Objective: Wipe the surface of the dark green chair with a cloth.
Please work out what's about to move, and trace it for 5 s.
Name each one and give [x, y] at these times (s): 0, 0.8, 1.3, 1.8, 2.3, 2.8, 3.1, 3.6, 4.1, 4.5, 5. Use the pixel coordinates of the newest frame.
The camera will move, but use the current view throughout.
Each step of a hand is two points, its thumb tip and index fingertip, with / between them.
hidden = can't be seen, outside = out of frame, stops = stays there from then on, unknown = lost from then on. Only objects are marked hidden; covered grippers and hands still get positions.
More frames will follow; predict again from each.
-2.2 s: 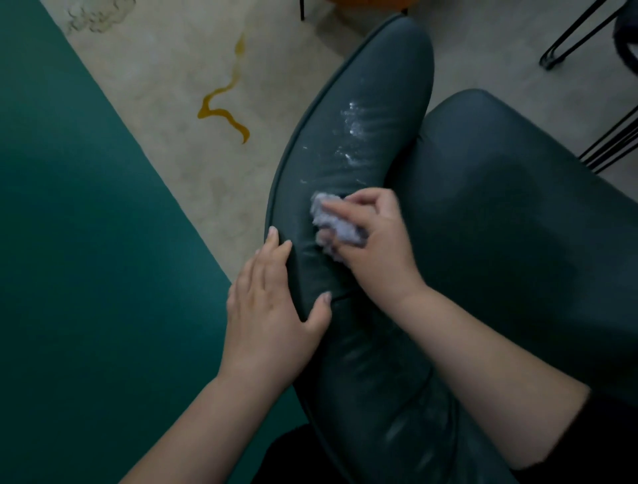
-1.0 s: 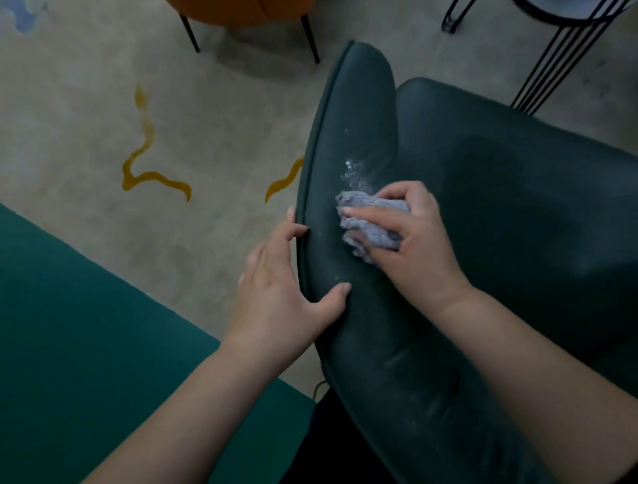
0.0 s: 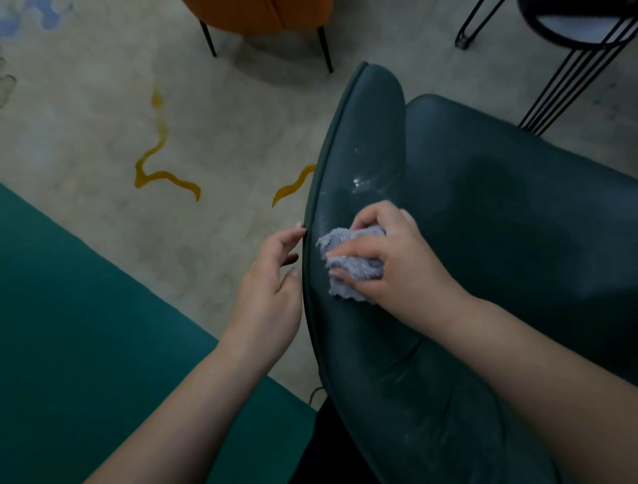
small grey-blue cloth: [352, 259] [362, 191] [371, 165] [374, 146] [376, 161] [383, 154] [387, 167] [401, 151] [368, 140] [406, 131] [416, 168]
left hand: [297, 268]/[308, 226] [327, 250]/[324, 207] [349, 231]/[329, 178] [354, 225]/[332, 171] [355, 226]/[333, 172] [357, 225]/[336, 171] [352, 228]/[333, 174] [356, 226]/[334, 173] stops
right hand: [331, 273]/[328, 252] [346, 190]/[350, 163] [354, 165]/[367, 136] [364, 152]/[365, 123] [369, 152]/[378, 132] [365, 135]/[388, 138] [373, 149]/[389, 158] [387, 129]/[410, 138] [355, 121]/[374, 123] [398, 105]/[414, 115] [409, 146]/[417, 158]

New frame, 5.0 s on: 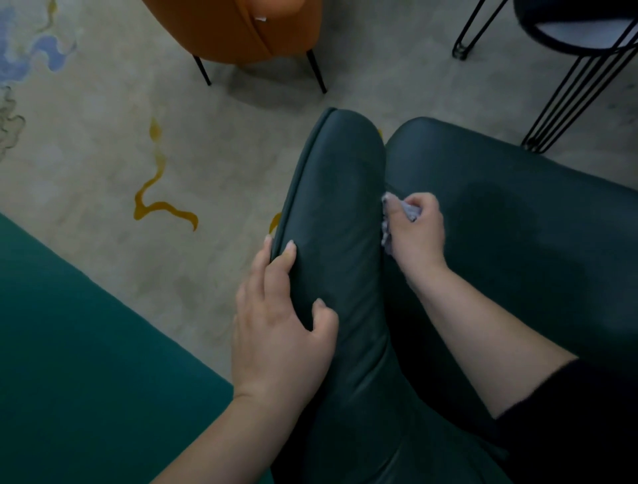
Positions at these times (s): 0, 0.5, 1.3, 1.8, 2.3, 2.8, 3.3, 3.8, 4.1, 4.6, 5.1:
small grey-blue cloth: [398, 217] [395, 292] [401, 298] [410, 290] [420, 336] [393, 417] [410, 401] [408, 451] [428, 405] outside outside
left hand: [320, 303]/[292, 244] [318, 301]/[291, 245] [317, 302]/[287, 244] [317, 303]/[286, 245] [317, 303]/[286, 245] [319, 303]/[287, 246] [315, 299]/[285, 244] [315, 400]/[301, 336] [317, 411]/[304, 341] outside/[250, 446] outside/[269, 464]
right hand: [388, 193]/[399, 206] [379, 272]/[387, 286] [383, 282]/[395, 295] [406, 260]/[417, 274] [409, 305]/[420, 316] [378, 397]/[393, 389] [395, 370]/[409, 376] [393, 419]/[415, 426] [410, 380]/[430, 389] outside outside

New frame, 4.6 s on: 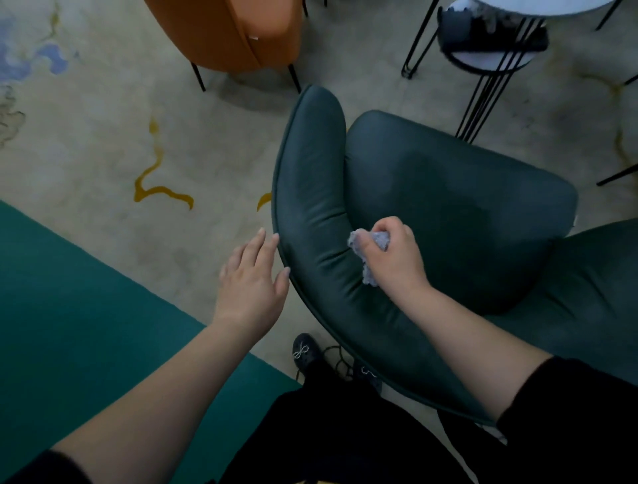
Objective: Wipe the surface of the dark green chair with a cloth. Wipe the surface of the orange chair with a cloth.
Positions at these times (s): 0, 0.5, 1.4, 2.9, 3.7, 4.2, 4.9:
small grey-blue cloth: [369, 250] [379, 282] [298, 287] [119, 47] outside outside outside
left hand: [285, 266]/[272, 233] [284, 280]/[281, 244] [209, 290]/[210, 255] [67, 79]/[69, 56] outside outside outside
right hand: [358, 233]/[371, 236] [368, 270]/[381, 266] [282, 273]/[302, 269] [109, 39]/[120, 38] outside outside outside

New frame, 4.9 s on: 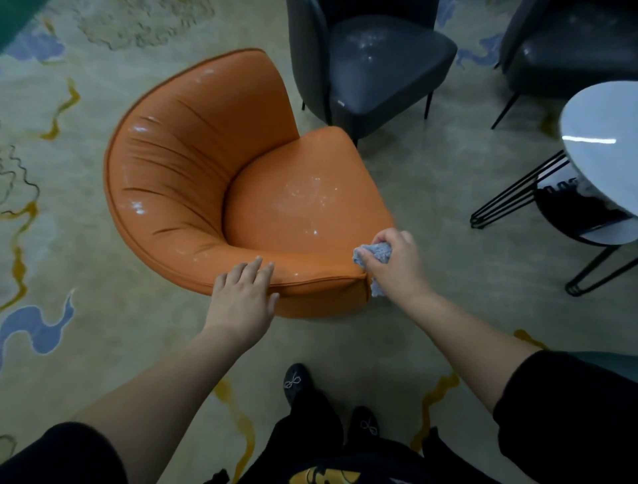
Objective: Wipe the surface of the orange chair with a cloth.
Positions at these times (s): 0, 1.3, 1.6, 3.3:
small grey-blue cloth: [373, 261] [325, 180] [331, 183] [318, 194]
left hand: [278, 289]/[269, 259] [265, 200]/[255, 186] [274, 209]/[264, 195] [320, 249]/[298, 256]
right hand: [359, 250]/[374, 248] [316, 175]/[324, 173] [321, 178]/[329, 176] [312, 198]/[308, 192]

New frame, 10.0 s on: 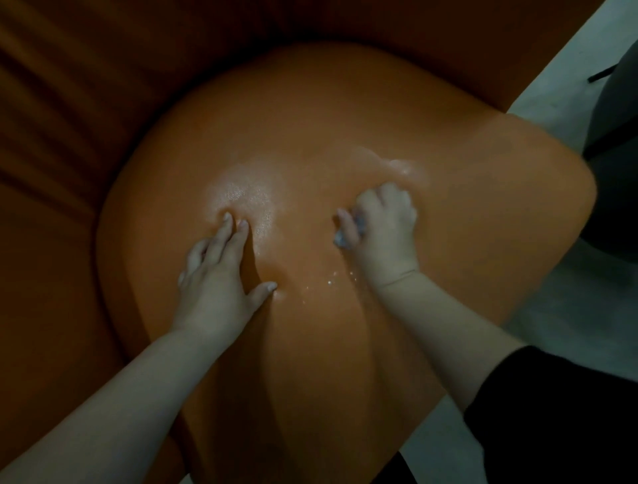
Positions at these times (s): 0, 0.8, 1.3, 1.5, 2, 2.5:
small grey-blue cloth: [351, 230] [343, 252] [380, 262] [322, 303] [344, 294] [350, 269]
left hand: [276, 278]/[242, 214] [239, 302]/[235, 245] [224, 324]/[226, 268] [232, 323]/[227, 268] stops
right hand: [347, 213]/[362, 217] [333, 236]/[351, 238] [369, 249]/[385, 250] [309, 290]/[328, 289] [327, 280]/[347, 277] [337, 256]/[355, 250]

